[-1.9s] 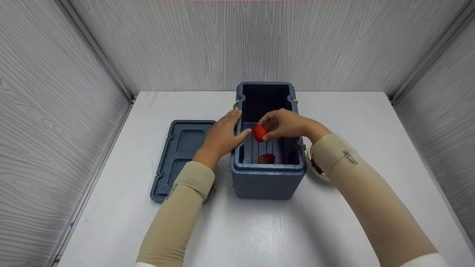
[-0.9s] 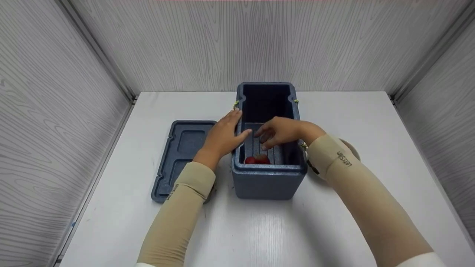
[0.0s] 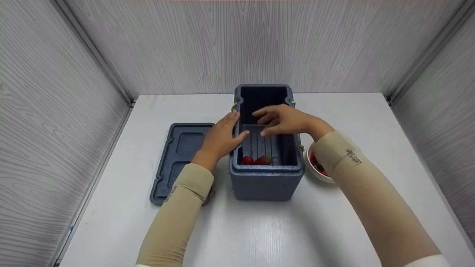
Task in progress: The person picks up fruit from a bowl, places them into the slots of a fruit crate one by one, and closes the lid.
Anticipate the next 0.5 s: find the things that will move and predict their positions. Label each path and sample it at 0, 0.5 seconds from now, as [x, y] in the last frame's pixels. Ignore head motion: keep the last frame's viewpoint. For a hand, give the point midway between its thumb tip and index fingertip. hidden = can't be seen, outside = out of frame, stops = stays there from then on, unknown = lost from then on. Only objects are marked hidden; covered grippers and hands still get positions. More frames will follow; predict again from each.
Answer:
right hand: [254, 121] [261, 104]

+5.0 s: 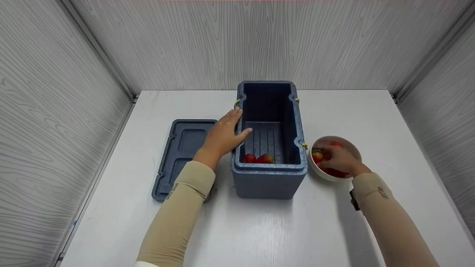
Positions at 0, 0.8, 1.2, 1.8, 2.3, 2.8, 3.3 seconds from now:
long strawberry with yellow top and stem: [318, 156] [321, 152] [328, 143] [334, 127] [336, 115] [334, 103] [325, 94]
right hand: [313, 152] [314, 149] [323, 137] [327, 122] [330, 110] [328, 98] [318, 89]

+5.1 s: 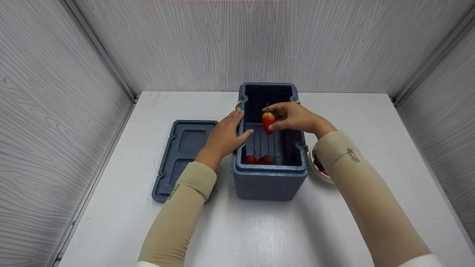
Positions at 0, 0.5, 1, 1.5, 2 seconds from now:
long strawberry with yellow top and stem: [268, 122] [262, 134] [261, 141] [263, 145] [251, 153]
right hand: [263, 116] [256, 128] [256, 135] stops

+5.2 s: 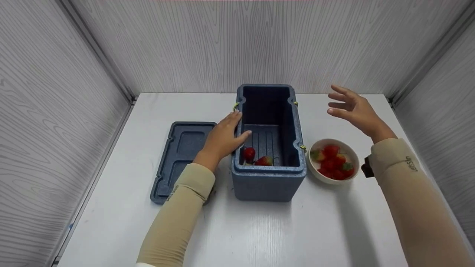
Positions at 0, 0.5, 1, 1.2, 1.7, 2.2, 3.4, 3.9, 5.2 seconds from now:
plump strawberry with green leafy top: [318, 156] [318, 156] [318, 156] [318, 156] [318, 156] [318, 156] [319, 160] [319, 160] [326, 118]
right hand: [326, 96] [329, 114] [326, 132] [324, 139] [320, 148] [315, 152] [311, 158] [314, 157] [322, 114]

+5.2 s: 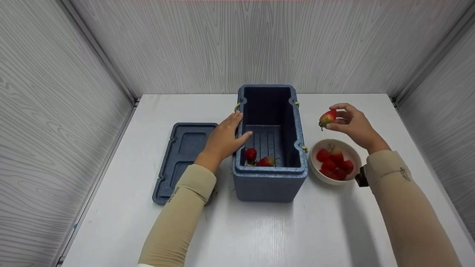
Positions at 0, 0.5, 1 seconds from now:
plump strawberry with green leafy top: [327, 119] [313, 106] [288, 104]
right hand: [324, 114] [309, 102] [286, 100]

